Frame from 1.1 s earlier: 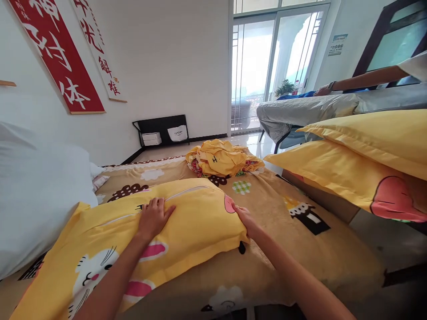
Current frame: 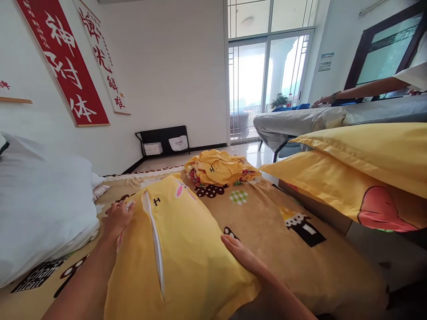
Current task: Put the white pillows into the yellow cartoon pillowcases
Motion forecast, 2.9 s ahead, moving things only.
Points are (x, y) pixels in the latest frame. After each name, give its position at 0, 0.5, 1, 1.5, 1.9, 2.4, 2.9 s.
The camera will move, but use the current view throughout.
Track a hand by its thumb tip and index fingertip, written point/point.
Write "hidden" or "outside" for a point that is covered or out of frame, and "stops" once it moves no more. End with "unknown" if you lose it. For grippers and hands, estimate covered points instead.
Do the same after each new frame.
pillow in yellow rabbit pillowcase: (175, 249) (167, 253) (136, 216) (157, 230) (159, 237) (161, 238) (162, 246)
left hand: (133, 204)/(128, 209) (143, 206)/(138, 216) (141, 170)/(141, 174) (146, 183)/(147, 186) (172, 207)/(169, 180) (140, 221)/(146, 196) (100, 217)/(108, 216)
right hand: (222, 232)/(217, 237) (205, 300)/(199, 296) (221, 243)/(235, 217) (246, 232)/(238, 244) (200, 238)/(200, 210) (208, 225)/(203, 228) (210, 217)/(201, 219)

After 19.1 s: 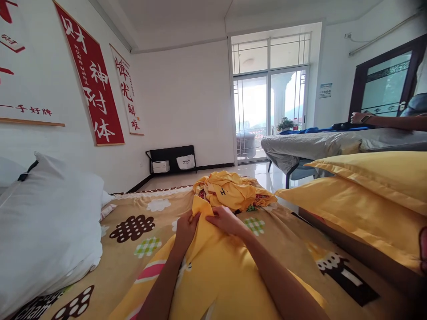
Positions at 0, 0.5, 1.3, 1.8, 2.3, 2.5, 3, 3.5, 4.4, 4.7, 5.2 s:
pillow in yellow rabbit pillowcase: (213, 271) (171, 283) (153, 284) (157, 274) (160, 275) (160, 276) (156, 275) (178, 271) (179, 280) (175, 284) (162, 294)
left hand: (200, 213)/(199, 220) (148, 168)/(144, 172) (205, 148)/(188, 159) (195, 135)/(184, 152) (228, 150)/(217, 157) (225, 163)/(218, 153) (141, 226)/(128, 231) (168, 232)/(168, 227) (146, 248)/(137, 254) (140, 239)/(128, 248) (189, 287)/(182, 278)
right hand: (205, 217)/(212, 222) (222, 241)/(217, 240) (248, 262)/(239, 260) (270, 271)/(267, 281) (233, 222)/(229, 199) (222, 206)/(226, 221) (235, 212)/(229, 216) (238, 234)/(237, 228) (281, 268)/(285, 282) (285, 266)/(289, 273) (213, 262)/(200, 249)

